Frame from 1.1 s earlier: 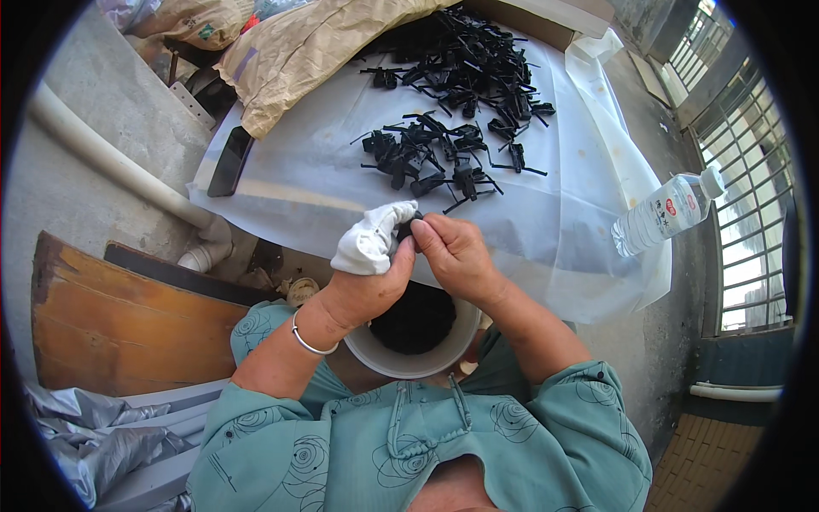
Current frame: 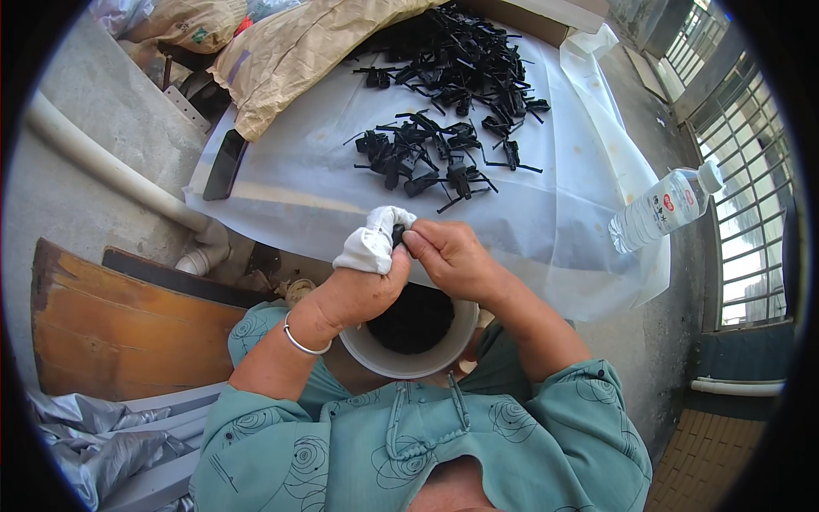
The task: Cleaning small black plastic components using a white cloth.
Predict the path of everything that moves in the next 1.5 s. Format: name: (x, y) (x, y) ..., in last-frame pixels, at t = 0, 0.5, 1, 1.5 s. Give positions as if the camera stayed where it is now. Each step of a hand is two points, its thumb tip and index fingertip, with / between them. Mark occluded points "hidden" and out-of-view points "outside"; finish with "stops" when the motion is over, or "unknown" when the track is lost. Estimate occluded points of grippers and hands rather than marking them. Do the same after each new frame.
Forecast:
white cloth: (370, 242) (372, 223) (375, 227) (368, 240)
small black plastic component: (399, 236) (451, 173) stops
small black plastic component: (459, 183) (422, 214) (430, 220) (404, 226)
left hand: (403, 248)/(409, 222) (413, 229)/(413, 196) (414, 235)/(418, 211) (406, 239)/(403, 207)
right hand: (412, 229)/(426, 238) (429, 222)/(440, 218) (415, 222)/(432, 216) (409, 225)/(417, 240)

